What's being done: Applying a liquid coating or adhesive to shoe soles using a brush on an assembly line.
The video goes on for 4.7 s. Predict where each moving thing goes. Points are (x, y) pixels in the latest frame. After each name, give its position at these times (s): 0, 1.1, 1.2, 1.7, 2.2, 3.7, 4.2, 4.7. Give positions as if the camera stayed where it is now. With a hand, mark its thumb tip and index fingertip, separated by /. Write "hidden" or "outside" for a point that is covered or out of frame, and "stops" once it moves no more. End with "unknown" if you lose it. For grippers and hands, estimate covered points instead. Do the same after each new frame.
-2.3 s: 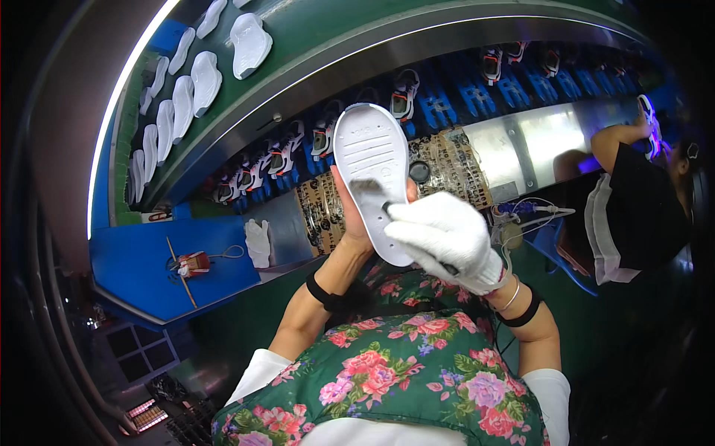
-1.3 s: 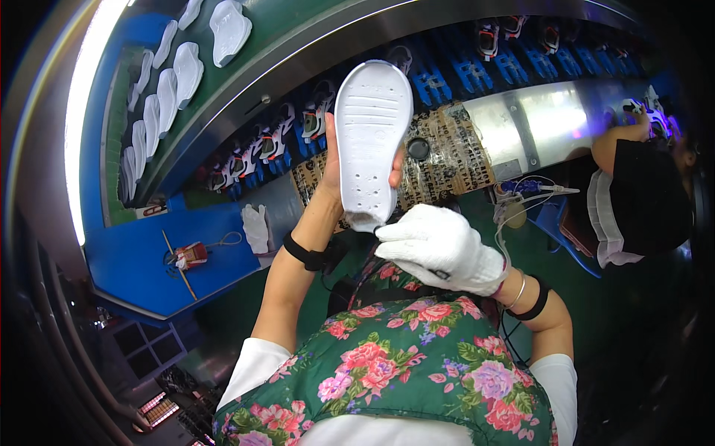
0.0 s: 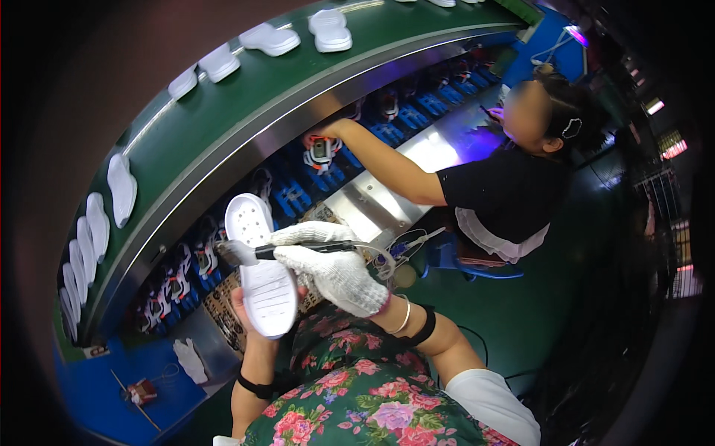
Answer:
white shoe sole: (260, 265) (266, 269) (261, 264) (251, 253) (255, 248) (271, 232) (245, 248) (151, 152)
black-handled glue brush with tube: (271, 252) (268, 285) (281, 262) (280, 299) (295, 290) (320, 283) (340, 258) (342, 248)
left hand: (227, 286)/(261, 251) (246, 273)/(287, 242) (238, 270)/(280, 236) (229, 260)/(268, 224) (230, 253)/(282, 225) (245, 231)/(293, 214) (221, 263)/(267, 226) (147, 185)/(184, 153)
right hand: (286, 258)/(278, 245) (293, 297)/(278, 286) (298, 287)/(284, 270) (300, 311)/(290, 306) (311, 306)/(302, 298) (330, 288)/(322, 280) (351, 262)/(345, 251) (353, 246)/(350, 236)

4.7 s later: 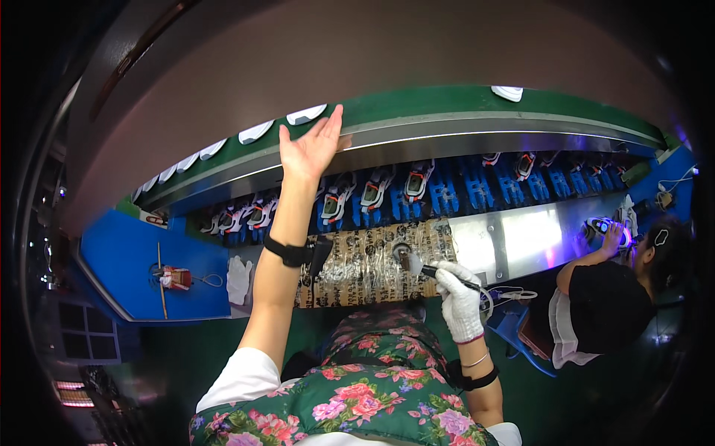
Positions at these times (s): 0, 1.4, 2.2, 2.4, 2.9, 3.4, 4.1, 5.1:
white shoe sole: hidden (417, 89) (409, 278) (412, 284) (408, 284) (396, 274) (393, 256) (400, 244)
black-handled glue brush with tube: (430, 271) (449, 284) (427, 267) (424, 274) (423, 249) (390, 273) (390, 292) (393, 303)
left hand: (283, 124)/(331, 115) (396, 105)/(389, 96) (382, 290)/(408, 274) (347, 252)/(414, 274) (361, 262)/(419, 254) (345, 251)/(405, 246) (340, 235)/(406, 244) (346, 208)/(411, 226)
right hand: (440, 275)/(442, 265) (459, 287)/(460, 279) (438, 287)/(436, 266) (433, 292)/(433, 275) (424, 288)/(424, 267) (405, 297)/(401, 280) (403, 308)/(401, 296) (401, 326)/(399, 316)

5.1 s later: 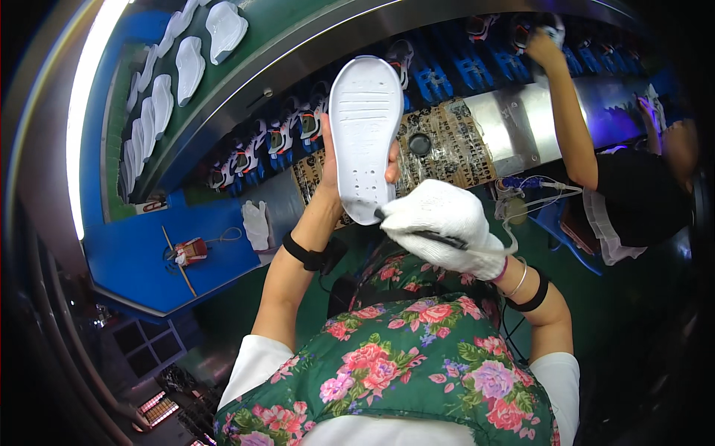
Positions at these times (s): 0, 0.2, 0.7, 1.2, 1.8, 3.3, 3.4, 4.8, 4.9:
white shoe sole: (364, 139) (373, 137) (328, 22) (376, 106) (405, 157) (375, 118) (376, 119) (416, 135) (414, 140)
black-handled glue brush with tube: (383, 214) (378, 219) (435, 115) (414, 101) (395, 139) (415, 176) (410, 183) (457, 113) (449, 114)
left hand: (310, 118)/(390, 117) (321, 109)/(402, 116) (301, 20)/outside (322, 117)/(384, 91) (371, 160)/(422, 150) (334, 123)/(408, 110) (335, 122)/(408, 111) (374, 126)/(432, 127) (376, 132)/(433, 131)
right hand: (400, 240)/(392, 229) (401, 247)/(385, 237) (457, 120)/(450, 102) (443, 109)/(436, 87) (420, 181)/(404, 156) (425, 204)/(422, 195) (423, 207)/(419, 199) (470, 133)/(469, 123) (461, 133)/(460, 123)

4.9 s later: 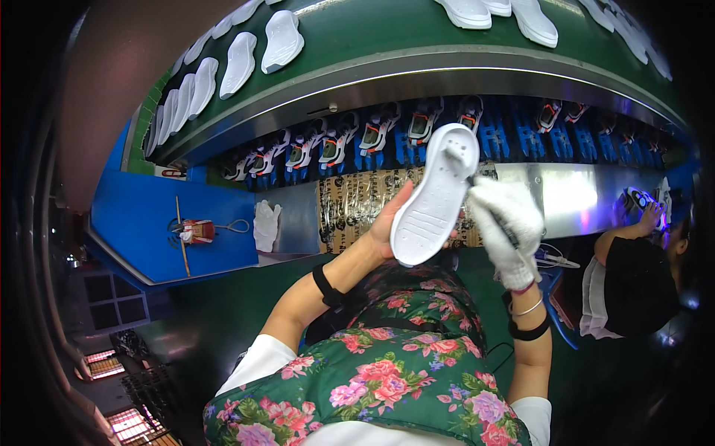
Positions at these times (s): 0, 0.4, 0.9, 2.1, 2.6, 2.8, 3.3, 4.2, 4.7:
white shoe sole: (436, 195) (345, 76) hidden (345, 14) stops
white shoe sole: (465, 12) (465, 12) hidden (461, 212) (474, 208) (468, 214) (461, 204) (448, 177) (454, 184)
black-handled glue brush with tube: (473, 182) (487, 209) (475, 223) (493, 205) (491, 185) (503, 187) (471, 202) (461, 236) (438, 282)
left hand: (403, 178)/(453, 190) (274, 80)/(369, 52) (439, 19)/(427, 15) (405, 176)/(478, 197) (427, 183)/(484, 185) (419, 184)/(480, 186) (407, 172)/(467, 174) (387, 152)/(463, 178) (389, 140)/(468, 163)
right hand: (478, 201)/(480, 193) (497, 217)/(499, 203) (487, 229)/(488, 219) (499, 228)/(508, 210) (490, 225)/(492, 206) (505, 213)/(514, 200) (478, 237)/(478, 222) (465, 265)/(467, 255) (453, 302)/(453, 292)

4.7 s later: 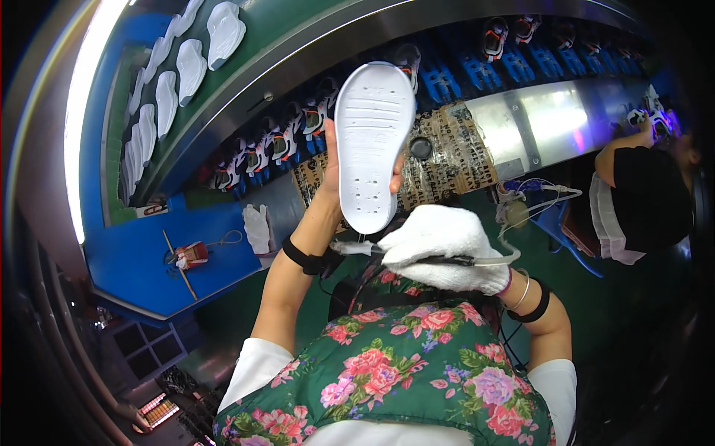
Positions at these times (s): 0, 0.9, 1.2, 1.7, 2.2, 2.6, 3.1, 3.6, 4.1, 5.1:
white shoe sole: (371, 147) outside (391, 89) (419, 151) (415, 154) (409, 135) (390, 118) (396, 111) (411, 109) (444, 105)
black-handled glue brush with tube: (379, 251) (450, 122) (437, 116) (438, 120) (435, 126) (424, 136) (409, 186) (414, 190) (420, 221) (426, 206)
left hand: (308, 123)/(393, 118) (267, 25)/outside (310, 102)/(372, 72) (369, 154)/(430, 141) (371, 160)/(424, 147) (370, 135)/(425, 119) (349, 125)/(410, 100) (345, 118)/(423, 105) (349, 119)/(427, 104) (379, 112)/(456, 112)
right hand: (403, 268)/(395, 259) (472, 126)/(467, 108) (464, 125)/(458, 105) (460, 158)/(459, 128) (451, 167)/(447, 142) (441, 177)/(435, 157) (433, 203)/(425, 184) (428, 216)/(423, 207) (439, 238)/(437, 223) (443, 232)/(443, 221)

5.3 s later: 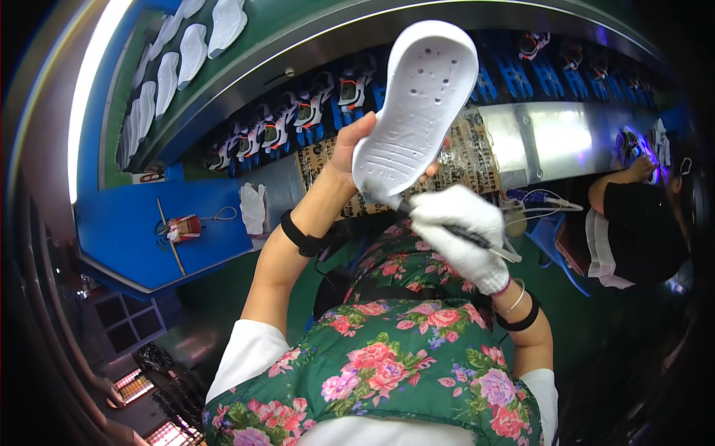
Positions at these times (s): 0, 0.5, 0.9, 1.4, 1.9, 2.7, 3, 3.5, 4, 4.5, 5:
white shoe sole: (413, 111) (418, 156) (325, 75) hidden hidden outside stops
white shoe sole: outside outside outside hidden hidden (423, 155) (431, 158) (439, 160) (437, 153) (442, 144) (449, 125)
black-handled glue brush with tube: (406, 206) (443, 145) (489, 175) (463, 178) (480, 179) (465, 144) (458, 133) (438, 144) (429, 155) (434, 193) (430, 205)
left hand: (363, 114)/(437, 112) (383, 138)/(438, 148) (263, 101)/(354, 53) outside outside (417, 178)/(446, 158) (368, 142)/(453, 143) (374, 145)/(443, 131) (352, 146)/(422, 122) (343, 134)/(434, 130) (343, 123)/(433, 130)
right hand: (422, 231)/(421, 217) (453, 178)/(446, 164) (499, 190)/(500, 173) (473, 186)/(473, 172) (491, 186)/(490, 174) (484, 160)/(484, 137) (473, 157)/(477, 134) (451, 186)/(448, 161) (447, 192)/(445, 174) (453, 221)/(450, 206) (448, 238)/(444, 226)

